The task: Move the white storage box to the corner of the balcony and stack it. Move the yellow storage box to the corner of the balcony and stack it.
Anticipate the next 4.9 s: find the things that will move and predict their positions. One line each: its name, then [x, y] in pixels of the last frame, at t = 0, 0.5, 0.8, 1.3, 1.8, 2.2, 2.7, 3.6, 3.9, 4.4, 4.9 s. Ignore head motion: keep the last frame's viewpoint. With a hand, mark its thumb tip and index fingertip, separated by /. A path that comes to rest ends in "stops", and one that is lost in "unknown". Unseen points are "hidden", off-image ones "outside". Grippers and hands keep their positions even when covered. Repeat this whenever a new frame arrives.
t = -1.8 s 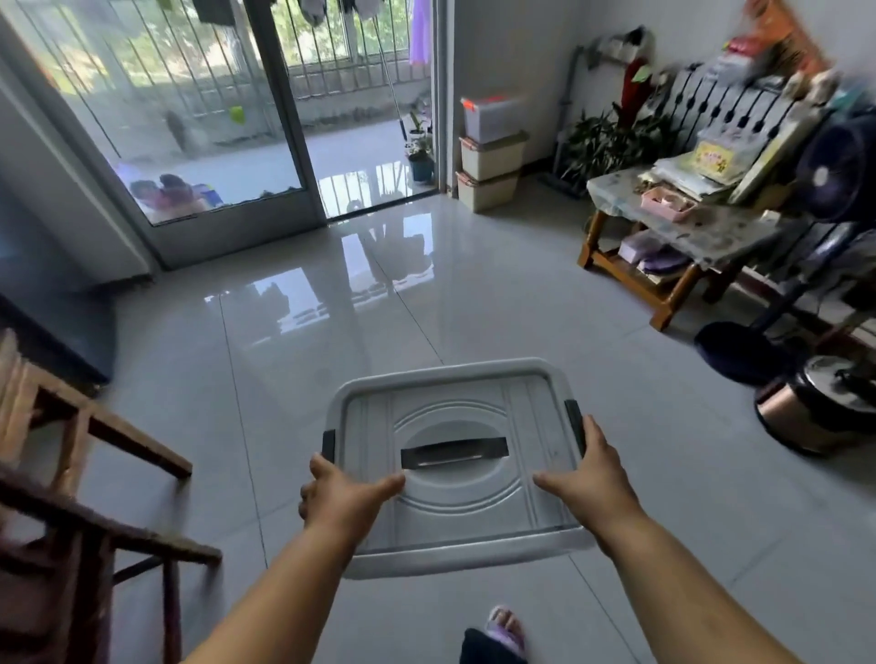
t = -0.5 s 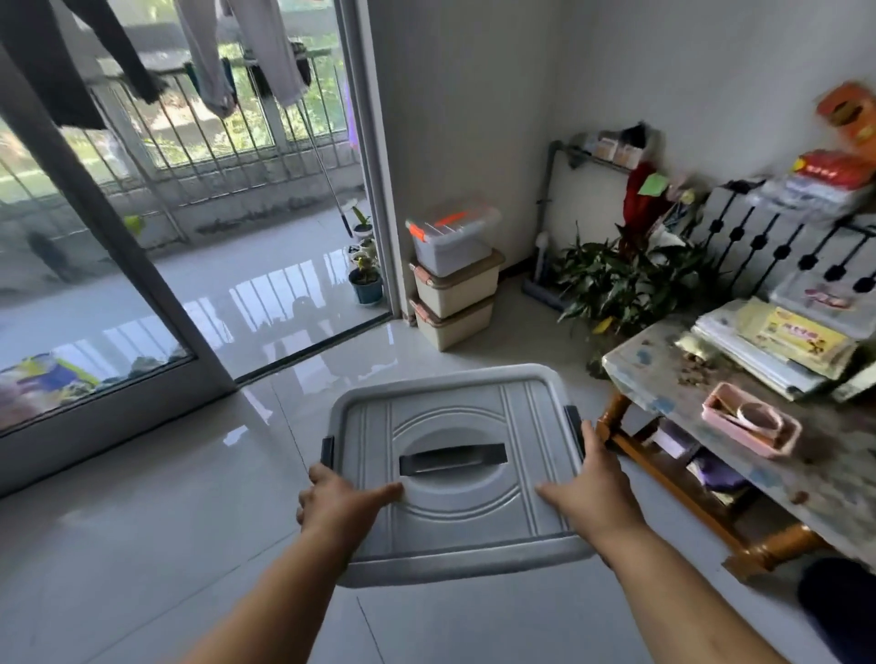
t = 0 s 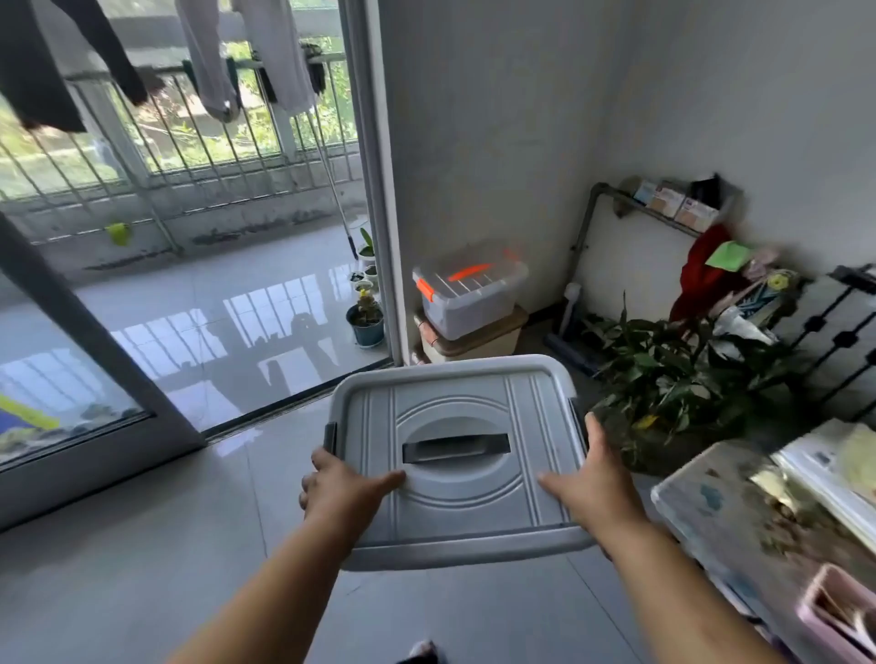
white-lidded storage box with black handle: [456, 459] [517, 287] [510, 231] [480, 201] [480, 207] [482, 204] [486, 199] [486, 199] [486, 199] hidden hidden
left hand: [405, 470]/[326, 455] [479, 301]/[422, 302] [476, 252]/[424, 263] [452, 222]/[413, 234] [454, 229]/[420, 241] [457, 226]/[420, 237] [455, 224]/[415, 235] [408, 272]/[375, 302] [364, 350]/[333, 406] outside unknown
right hand: [539, 471]/[590, 411] [571, 303]/[609, 267] [552, 240]/[574, 210] [515, 210]/[521, 192] [509, 216]/[513, 202] [508, 215]/[512, 202] [506, 207]/[511, 193] [448, 219]/[436, 211] [395, 268]/[375, 257] [243, 479]/[201, 468] outside

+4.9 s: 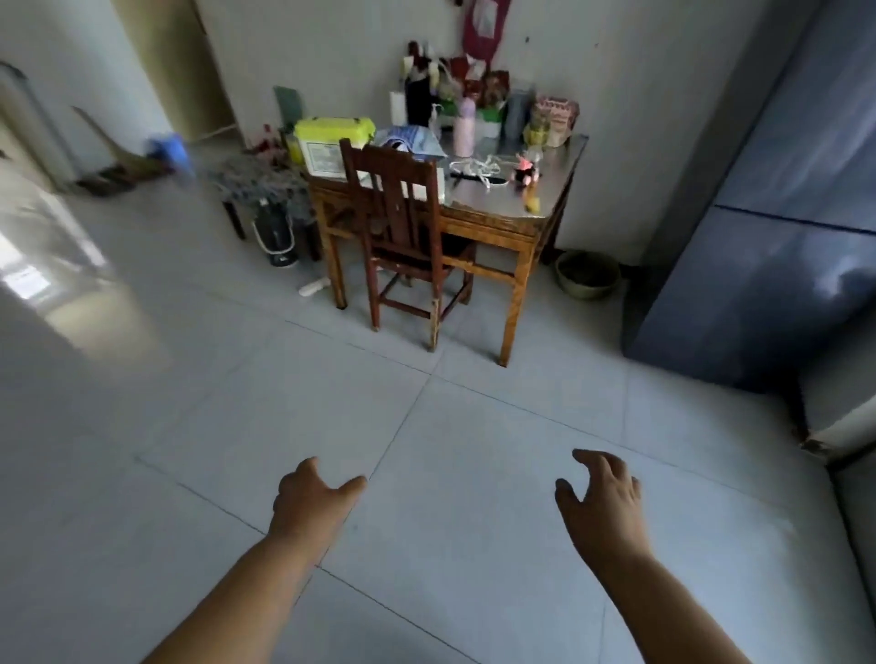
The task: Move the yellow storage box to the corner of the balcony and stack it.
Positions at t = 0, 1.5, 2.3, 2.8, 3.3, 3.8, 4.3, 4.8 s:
yellow-lidded storage box: [335, 145] [335, 145] [342, 147] [353, 116] [388, 74] [422, 130] [463, 268] [599, 516]
left hand: [363, 474]/[312, 459] [261, 131]/[256, 136] [322, 119]/[310, 130] [337, 92]/[323, 93] [365, 44]/[369, 42] [390, 87]/[425, 83] [441, 209]/[504, 199] [611, 432]/[722, 410]
right hand: [561, 479]/[576, 450] [337, 111]/[346, 104] [353, 125]/[380, 132] [361, 99]/[389, 104] [391, 62]/[426, 62] [409, 112]/[442, 116] [417, 242]/[435, 282] [540, 498]/[546, 634]

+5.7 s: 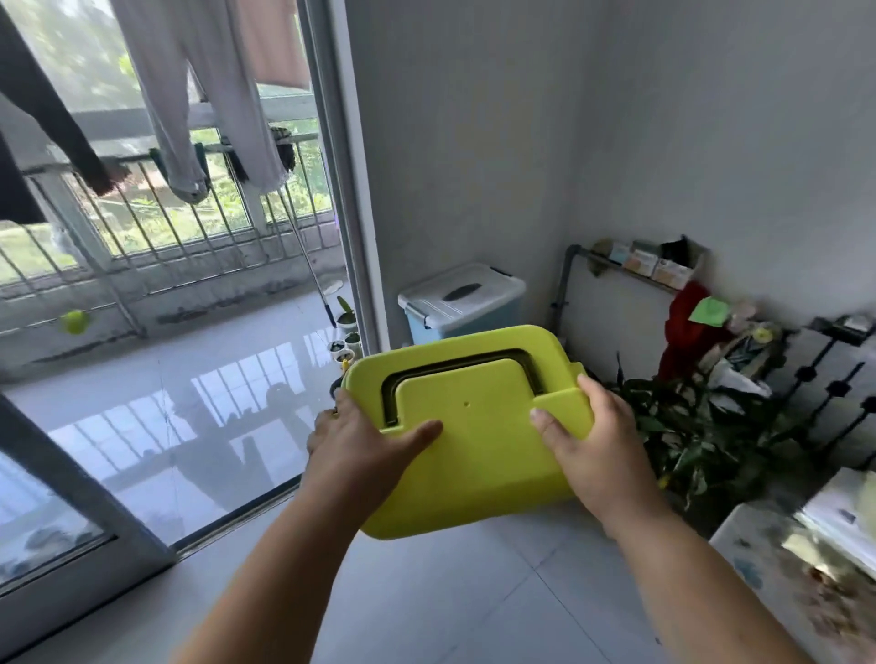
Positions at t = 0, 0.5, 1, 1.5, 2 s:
yellow-lidded storage box: [468, 429] [486, 253] [470, 233] [465, 244] [464, 245]
left hand: [438, 417]/[353, 387] [468, 243]/[415, 238] [457, 225]/[418, 235] [451, 235]/[417, 244] [449, 238]/[408, 244]
right hand: [535, 408]/[579, 369] [526, 235]/[553, 220] [492, 216]/[496, 213] [483, 228]/[489, 226] [484, 230]/[493, 225]

